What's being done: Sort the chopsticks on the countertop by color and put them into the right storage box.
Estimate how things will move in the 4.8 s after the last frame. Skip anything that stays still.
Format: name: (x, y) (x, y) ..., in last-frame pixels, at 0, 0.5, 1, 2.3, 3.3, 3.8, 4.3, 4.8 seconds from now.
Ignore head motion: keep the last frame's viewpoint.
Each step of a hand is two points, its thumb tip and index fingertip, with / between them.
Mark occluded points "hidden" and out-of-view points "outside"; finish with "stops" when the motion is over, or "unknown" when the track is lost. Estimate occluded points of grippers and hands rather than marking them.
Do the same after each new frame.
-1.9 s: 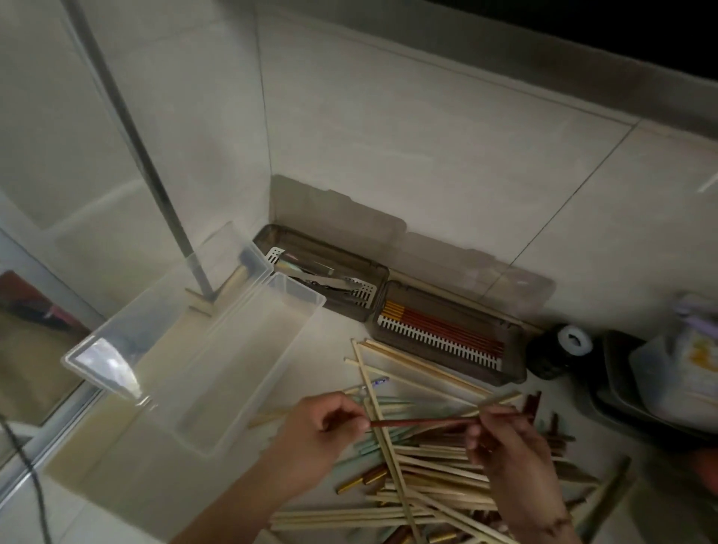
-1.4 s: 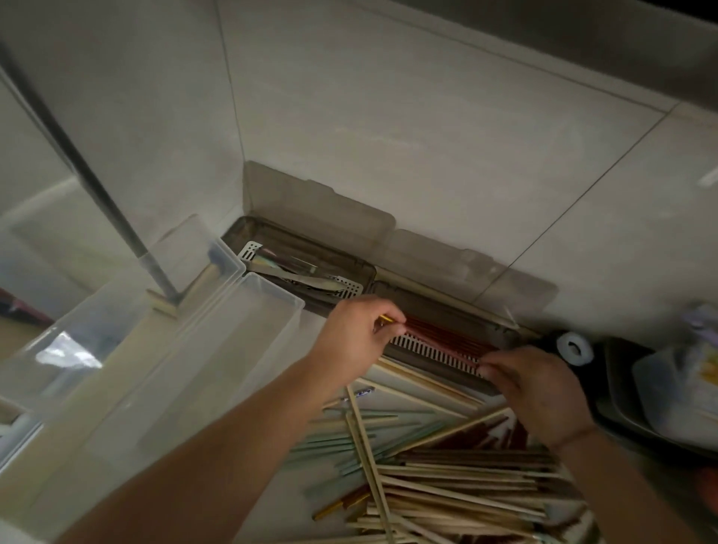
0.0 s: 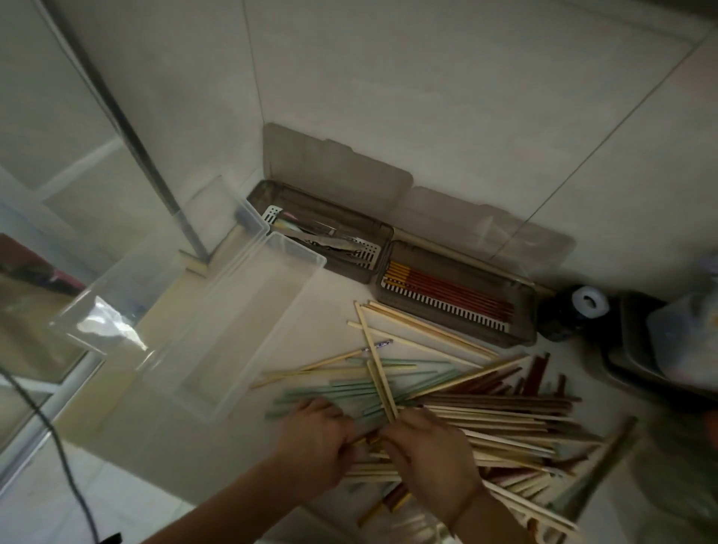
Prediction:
red chopstick with yellow end: (376, 437) (335, 429) (310, 440) (432, 289) hidden hidden hidden hidden
red chopstick with yellow end: hidden hidden hidden hidden (482, 394) (517, 369) (452, 293) (432, 288)
left hand: (354, 463)/(338, 453) (280, 452)/(277, 443) (257, 409)/(250, 409) (401, 331)/(399, 303) (435, 464)/(434, 418) (466, 376)/(470, 346) (419, 293)/(412, 271) (393, 313)/(391, 281)
right hand: (381, 451)/(381, 443) (391, 445)/(389, 430) (370, 418)/(360, 386) (446, 299)/(467, 305) (521, 375)/(507, 366) (612, 388)/(599, 383) (495, 307)/(489, 306) (453, 304)/(454, 303)

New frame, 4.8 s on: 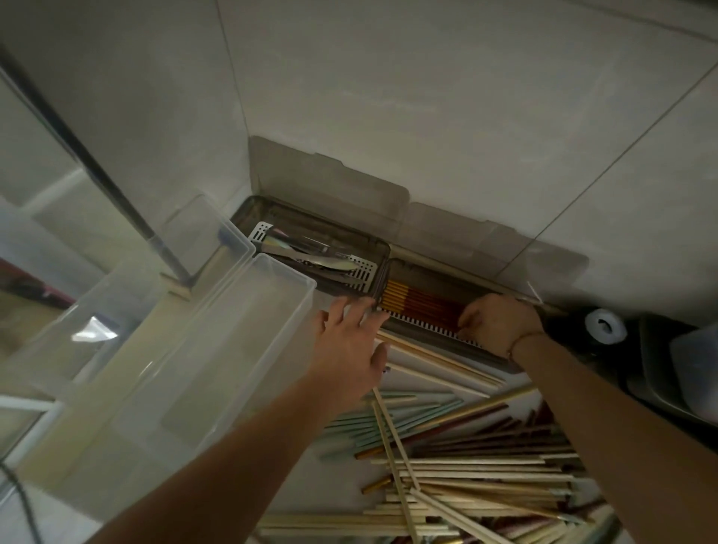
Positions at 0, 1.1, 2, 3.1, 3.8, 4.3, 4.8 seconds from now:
red chopstick with yellow end: (429, 433) (424, 437) (446, 313) hidden hidden hidden hidden
red chopstick with yellow end: hidden hidden hidden hidden (546, 437) (583, 430) (635, 396)
left hand: (388, 342)/(386, 306) (387, 358)/(393, 310) (381, 355)/(394, 310) (425, 464)/(432, 429) (442, 499)/(448, 447) (424, 518)/(434, 473) (475, 477)/(481, 410)
right hand: (454, 328)/(456, 327) (470, 445)/(459, 427) (495, 328)/(484, 321) (545, 395)/(544, 404) (552, 399)/(572, 409) (614, 387)/(610, 412) outside

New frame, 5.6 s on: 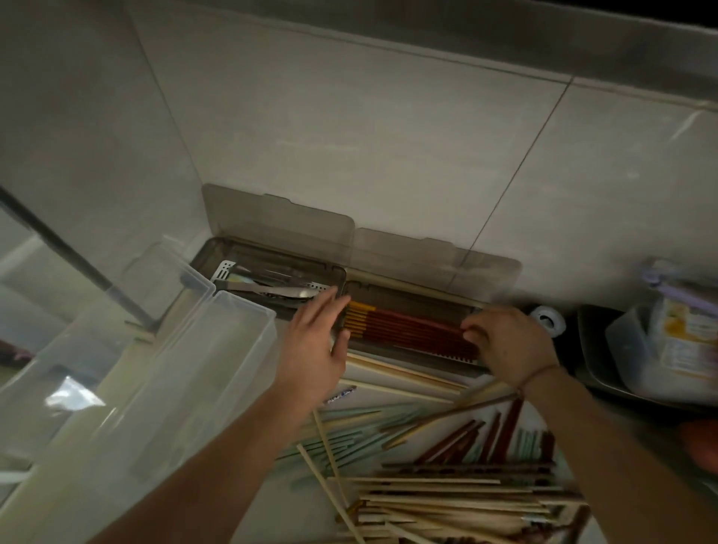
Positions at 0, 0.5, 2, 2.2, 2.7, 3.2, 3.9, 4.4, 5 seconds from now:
red chopstick with yellow end: (413, 320) (399, 326) hidden hidden hidden hidden hidden hidden hidden
red chopstick with yellow end: hidden hidden (488, 392) (460, 335) (409, 338) (402, 333) hidden hidden hidden
left hand: (345, 330)/(346, 295) (348, 365)/(353, 350) (379, 423)/(386, 402) (353, 364)/(351, 334) (338, 360)/(339, 331) (340, 359)/(340, 327) (388, 481)/(384, 472) (401, 489)/(404, 471) (392, 467)/(396, 457)
right hand: (463, 331)/(460, 326) (443, 349)/(444, 356) (583, 416)/(559, 396) (537, 363)/(528, 359) (454, 339)/(445, 336) (450, 346)/(446, 357) (454, 428)/(447, 432) (484, 467)/(474, 451) (474, 469)/(467, 457)

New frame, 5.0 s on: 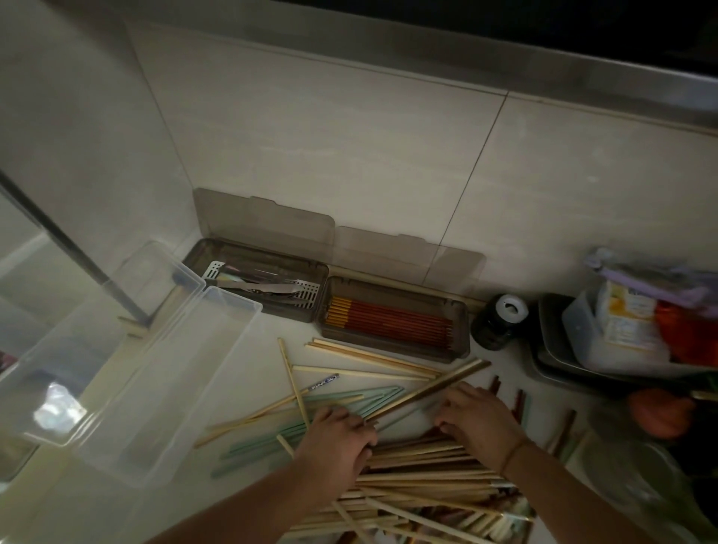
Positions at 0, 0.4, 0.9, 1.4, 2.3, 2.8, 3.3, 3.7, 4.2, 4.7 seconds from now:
red chopstick with yellow end: hidden (433, 432) (439, 313) (386, 310) hidden hidden hidden hidden hidden hidden
red chopstick with yellow end: hidden hidden hidden hidden hidden hidden hidden (432, 451) (426, 454) (468, 442)
bunch of light wooden chopsticks: (424, 466) (424, 466) (424, 466) (424, 466) (424, 466) (424, 466) (415, 476) (414, 490) (431, 488) (449, 478)
left hand: (372, 443)/(376, 435) (363, 464)/(362, 459) (352, 378)/(354, 342) (330, 357)/(333, 325) (359, 443)/(355, 431) (354, 468)/(363, 449) (386, 520)/(388, 476) (374, 521)/(385, 478) (373, 532)/(388, 490) (372, 521)/(388, 486)
right hand: (448, 445)/(441, 433) (457, 435)/(451, 433) (499, 322)/(498, 320) (442, 328)/(434, 322) (440, 404)/(435, 409) (495, 432)/(494, 426) (427, 511)/(426, 453) (426, 522)/(427, 466) (436, 442)/(429, 434) (483, 420)/(478, 426)

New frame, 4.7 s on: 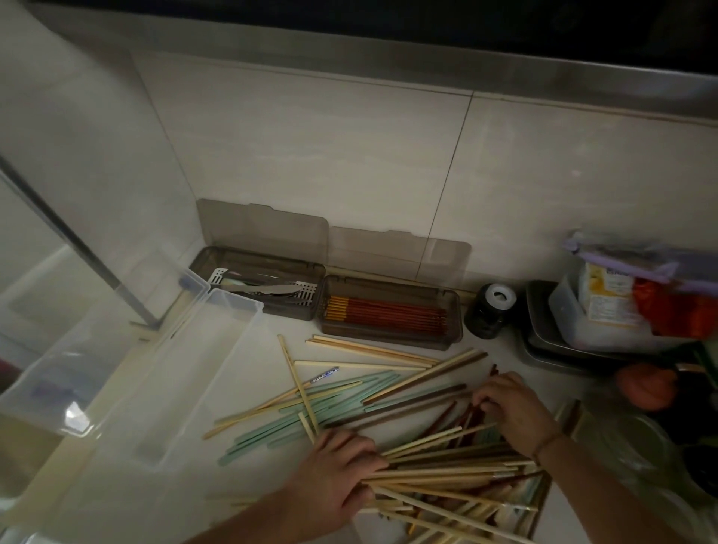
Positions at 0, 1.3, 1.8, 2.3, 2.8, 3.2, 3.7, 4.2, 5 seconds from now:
red chopstick with yellow end: (463, 424) (383, 309) (369, 309) hidden hidden hidden hidden hidden hidden
red chopstick with yellow end: hidden hidden hidden hidden (473, 423) (497, 401) (406, 304) (380, 311) hidden
left hand: (373, 500)/(387, 467) (346, 313)/(341, 293) (340, 347)/(340, 329) (401, 487)/(413, 457) (397, 521)/(415, 479) (385, 517)/(404, 483) (368, 384)/(369, 350) (351, 363)/(347, 330) (414, 484)/(415, 457)
right hand: (477, 402)/(472, 408) (434, 317)/(423, 310) (392, 299)/(403, 301) (449, 382)/(451, 387) (487, 421)/(473, 411) (564, 383)/(547, 372) (459, 305)/(457, 310) (421, 312)/(428, 314) (449, 441)/(432, 424)

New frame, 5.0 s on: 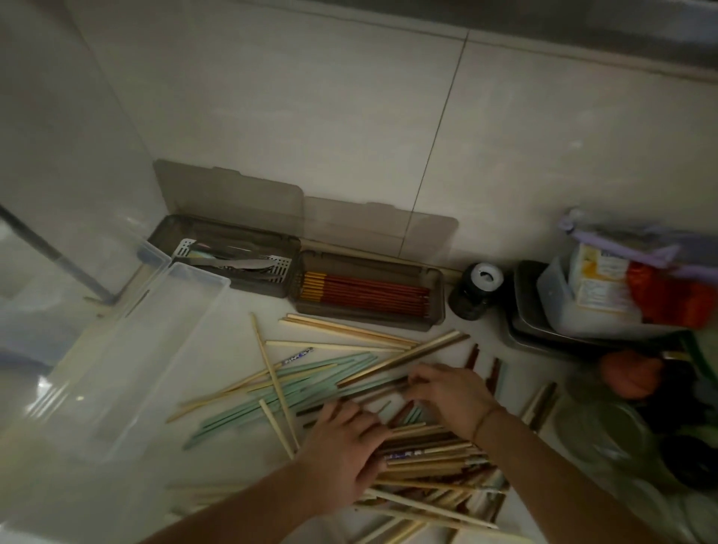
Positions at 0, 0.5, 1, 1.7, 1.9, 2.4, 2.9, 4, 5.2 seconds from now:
red chopstick with yellow end: (398, 417) (422, 393) (389, 279) (358, 287) hidden hidden hidden hidden hidden
red chopstick with yellow end: (456, 398) (456, 398) (456, 398) (456, 398) (456, 398) (456, 398) (456, 405) (396, 312) (381, 295)
left hand: (385, 471)/(387, 443) (368, 477)/(377, 446) (317, 378)/(318, 338) (310, 346)/(311, 302) (349, 411)/(359, 374) (387, 496)/(406, 460) (384, 494)/(406, 464) (364, 305)/(366, 301) (364, 289)/(366, 291)
right hand: (424, 425)/(408, 409) (476, 371)/(469, 366) (446, 294)/(440, 293) (403, 293)/(407, 294) (458, 348)/(464, 354) (466, 352)/(481, 365) (467, 352)/(480, 357) (432, 320)/(428, 315) (468, 351)/(470, 365)

